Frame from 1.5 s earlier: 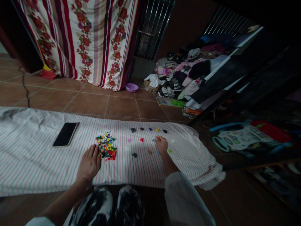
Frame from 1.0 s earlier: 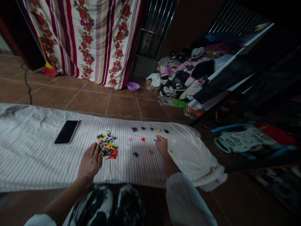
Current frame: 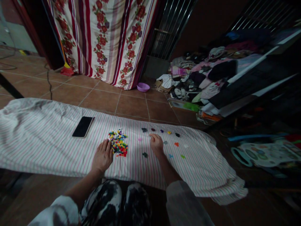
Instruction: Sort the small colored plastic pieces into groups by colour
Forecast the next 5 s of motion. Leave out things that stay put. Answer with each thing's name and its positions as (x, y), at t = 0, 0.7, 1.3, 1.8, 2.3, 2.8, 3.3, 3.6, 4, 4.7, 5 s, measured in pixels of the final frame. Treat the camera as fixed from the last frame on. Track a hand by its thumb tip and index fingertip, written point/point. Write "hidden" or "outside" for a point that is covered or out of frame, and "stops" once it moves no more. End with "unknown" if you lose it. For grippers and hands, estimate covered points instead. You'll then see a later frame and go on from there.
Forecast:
small grey plastic piece: hidden hidden hidden hidden (119, 137) (137, 136) (162, 142) (165, 143) stops
right hand: (153, 139)/(149, 136) (122, 138)/(120, 137) (117, 137)/(115, 138) (117, 137)/(116, 137) (120, 138)/(118, 137) (138, 138)/(136, 136) (163, 144)/(161, 141) (168, 145)/(166, 142) (169, 145)/(167, 142) (164, 144)/(166, 141) (166, 144)/(165, 141)

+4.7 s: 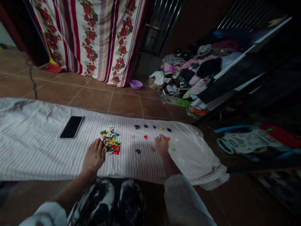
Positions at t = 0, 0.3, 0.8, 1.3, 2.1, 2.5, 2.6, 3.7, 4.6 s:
small grey plastic piece: hidden hidden hidden hidden hidden hidden hidden (109, 143) (118, 142)
right hand: (156, 139)/(158, 136) (158, 139)/(157, 136) (156, 136)/(155, 133) (123, 141)/(120, 141) (108, 144)/(107, 144) (107, 144)/(107, 144) (107, 144)/(107, 144) (109, 143)/(108, 142) (119, 144)/(119, 143)

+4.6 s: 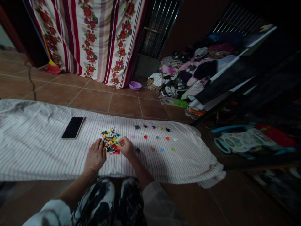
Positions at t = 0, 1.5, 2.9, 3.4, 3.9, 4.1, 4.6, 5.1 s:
small grey plastic piece: (119, 142) (161, 139) (159, 138) stops
right hand: (120, 144)/(120, 143) (163, 140)/(160, 138) (162, 140)/(159, 138) (163, 140)/(160, 138) (163, 140)/(161, 138) (161, 136)/(159, 134) (136, 138)/(132, 137) (118, 147)/(115, 145)

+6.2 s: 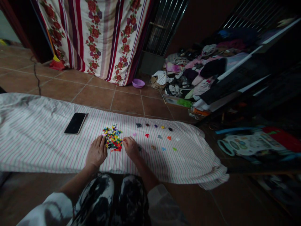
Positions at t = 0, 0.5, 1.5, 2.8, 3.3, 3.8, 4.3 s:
small red plastic piece: (123, 139) (136, 137) (147, 133) stops
right hand: (125, 141)/(122, 141) (138, 139)/(135, 138) (146, 135)/(145, 133) (146, 137)/(145, 134) (142, 133)/(140, 130) (126, 138)/(123, 136) (123, 139)/(119, 137)

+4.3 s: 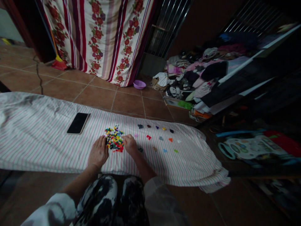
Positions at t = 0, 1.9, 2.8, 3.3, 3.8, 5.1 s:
small white plastic piece: hidden (126, 138) (176, 141) (183, 142) hidden (179, 141)
right hand: (124, 140)/(121, 138) (125, 139)/(125, 138) (176, 139)/(177, 139) (184, 143)/(184, 143) unknown

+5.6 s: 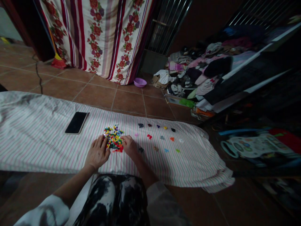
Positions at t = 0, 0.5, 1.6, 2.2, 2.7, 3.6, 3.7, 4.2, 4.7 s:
small lime green plastic piece: hidden hidden (121, 139) (122, 139) (129, 138) (164, 150) (171, 152) (178, 153) (178, 153)
right hand: (124, 141)/(120, 139) (123, 141)/(120, 139) (122, 142)/(121, 141) (123, 140)/(123, 140) (130, 141)/(128, 137) (165, 151)/(163, 149) (174, 154)/(171, 152) (181, 157)/(178, 154) (180, 156)/(178, 152)

